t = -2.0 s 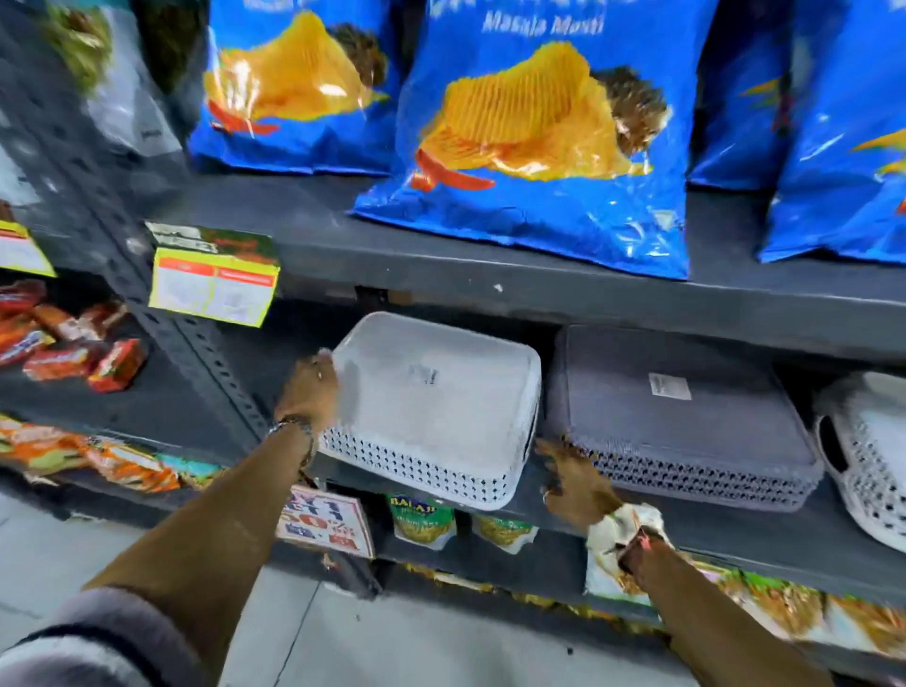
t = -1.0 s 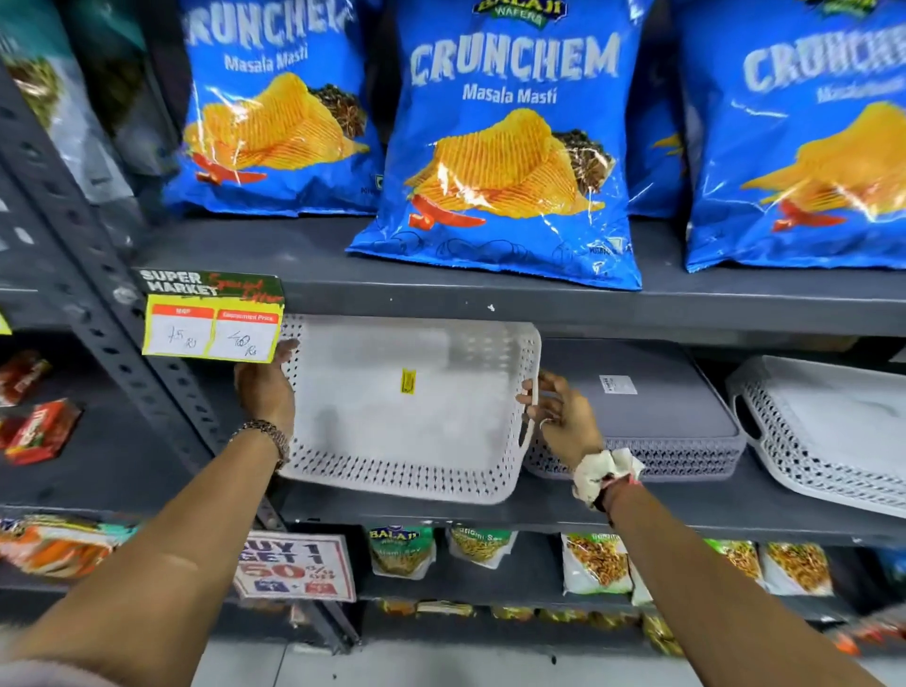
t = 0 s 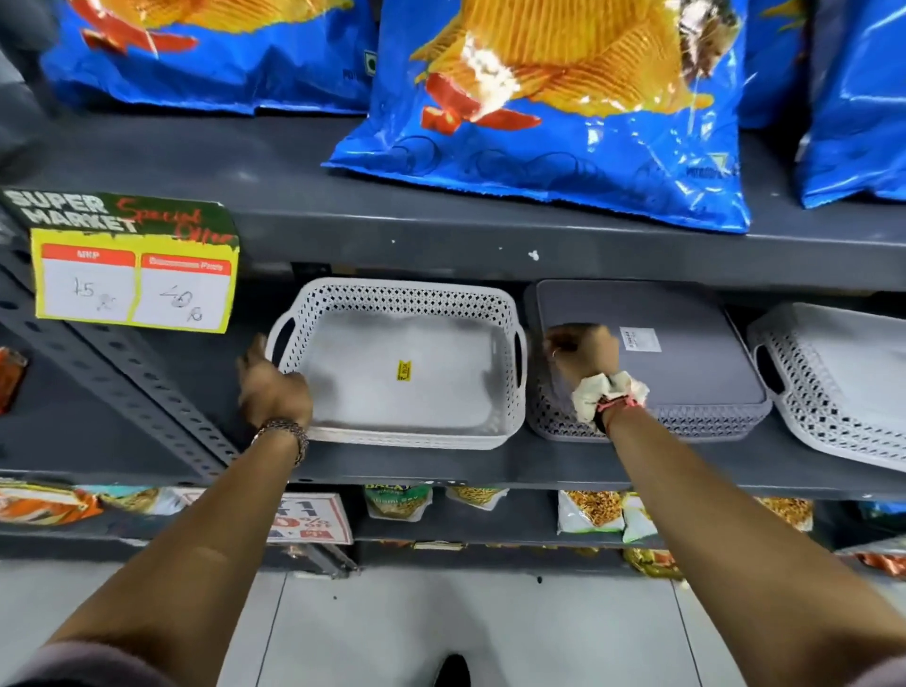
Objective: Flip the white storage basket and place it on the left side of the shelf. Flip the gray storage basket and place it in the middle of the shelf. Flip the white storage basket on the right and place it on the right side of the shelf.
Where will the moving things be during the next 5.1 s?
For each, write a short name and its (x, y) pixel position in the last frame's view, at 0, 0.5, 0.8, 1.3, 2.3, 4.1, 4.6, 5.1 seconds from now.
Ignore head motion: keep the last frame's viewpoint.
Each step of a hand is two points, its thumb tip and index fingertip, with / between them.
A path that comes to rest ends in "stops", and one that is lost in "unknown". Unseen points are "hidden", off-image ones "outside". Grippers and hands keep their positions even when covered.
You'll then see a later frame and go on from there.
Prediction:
white perforated storage basket: (402, 364) (362, 360) stops
gray perforated storage basket: (651, 360) (651, 360) (650, 364) (706, 368) (692, 366) (675, 378) stops
white perforated storage basket: (842, 382) (842, 382) (842, 382) (842, 382) (842, 382) outside outside outside
left hand: (278, 379)/(260, 341) (501, 343)/(500, 319) (571, 346)/(551, 360) (580, 335)/(591, 360) (564, 353)/(562, 347) (904, 339)/(822, 364) outside/(865, 348) (820, 391)/(815, 371)
right hand: (561, 347)/(547, 340) (780, 378)/(768, 363) (773, 361)/(765, 368) (829, 356)/(808, 366) (832, 359)/(817, 361) outside unknown

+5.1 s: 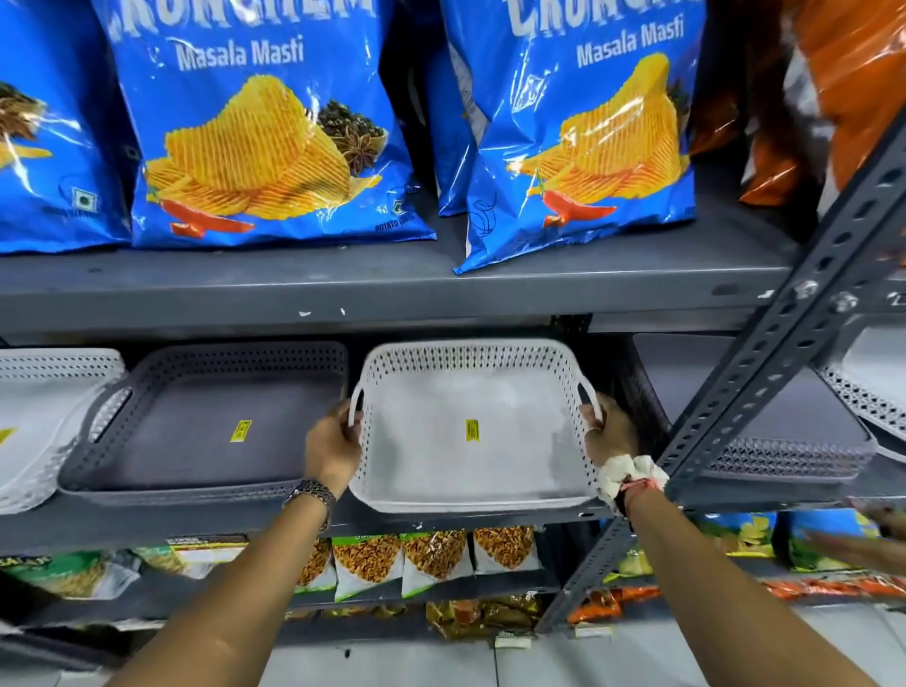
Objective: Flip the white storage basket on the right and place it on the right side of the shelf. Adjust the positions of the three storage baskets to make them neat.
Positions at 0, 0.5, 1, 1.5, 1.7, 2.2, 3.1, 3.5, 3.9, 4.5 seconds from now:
white perforated storage basket: (31, 425) (31, 425) (31, 425) (31, 425) (22, 444) (40, 432) (51, 413) (73, 378) (77, 377) (41, 430)
gray perforated storage basket: (219, 422) (219, 422) (219, 422) (219, 422) (209, 430) (216, 421) (225, 401) (239, 370) (237, 370) (213, 419)
white perforated storage basket: (474, 425) (470, 413) (472, 411) (472, 411) (457, 416) (456, 410) (457, 400) (451, 368) (447, 364) (450, 407)
left hand: (348, 423)/(360, 404) (354, 408)/(362, 391) (125, 450)/(128, 434) (83, 427)/(70, 411) (86, 443)/(71, 423) (86, 436)/(92, 412) (108, 419)/(108, 423) (131, 388)/(134, 384) (129, 395)/(133, 390) (91, 449)/(89, 450)
right hand: (596, 419)/(587, 399) (585, 397)/(585, 382) (485, 420)/(498, 389) (359, 423)/(380, 415) (322, 433)/(344, 438) (336, 432)/(348, 423) (341, 416)/(353, 418) (345, 380)/(359, 384) (341, 383)/(355, 385) (333, 441)/(344, 438)

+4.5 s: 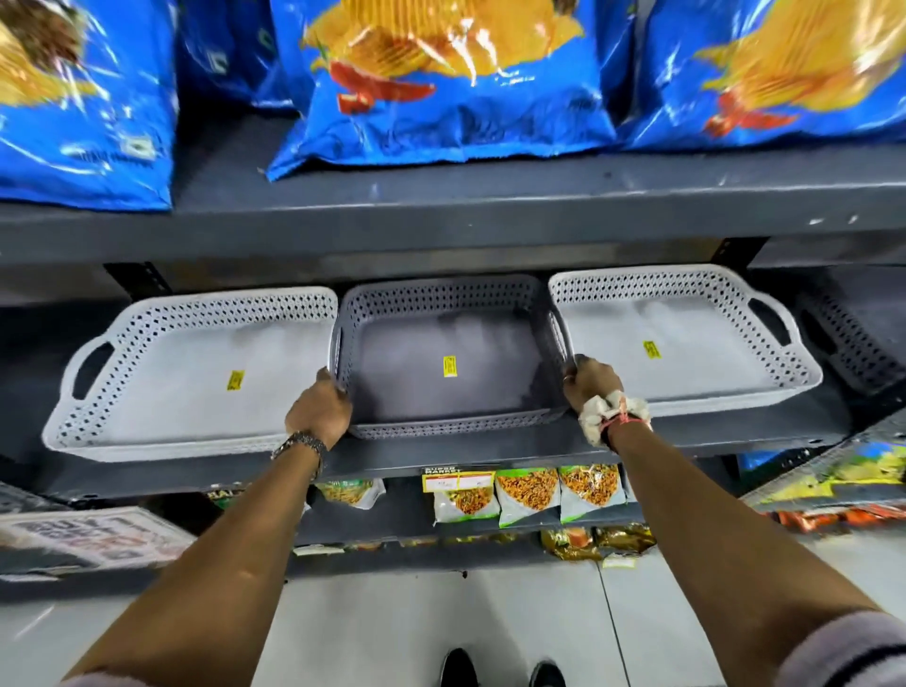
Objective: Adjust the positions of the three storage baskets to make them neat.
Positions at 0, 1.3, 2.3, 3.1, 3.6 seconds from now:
white perforated storage basket: (210, 374) (203, 390) stops
white perforated storage basket: (672, 341) (682, 353) (684, 356) (675, 357) (676, 356)
left hand: (342, 386)/(332, 387) (339, 396)/(329, 405) (317, 412)/(311, 414) (313, 408)/(304, 422) (310, 413)/(301, 424)
right hand: (571, 376)/(570, 374) (577, 389)/(581, 390) (567, 378)/(584, 363) (560, 384)/(577, 386) (562, 384)/(577, 384)

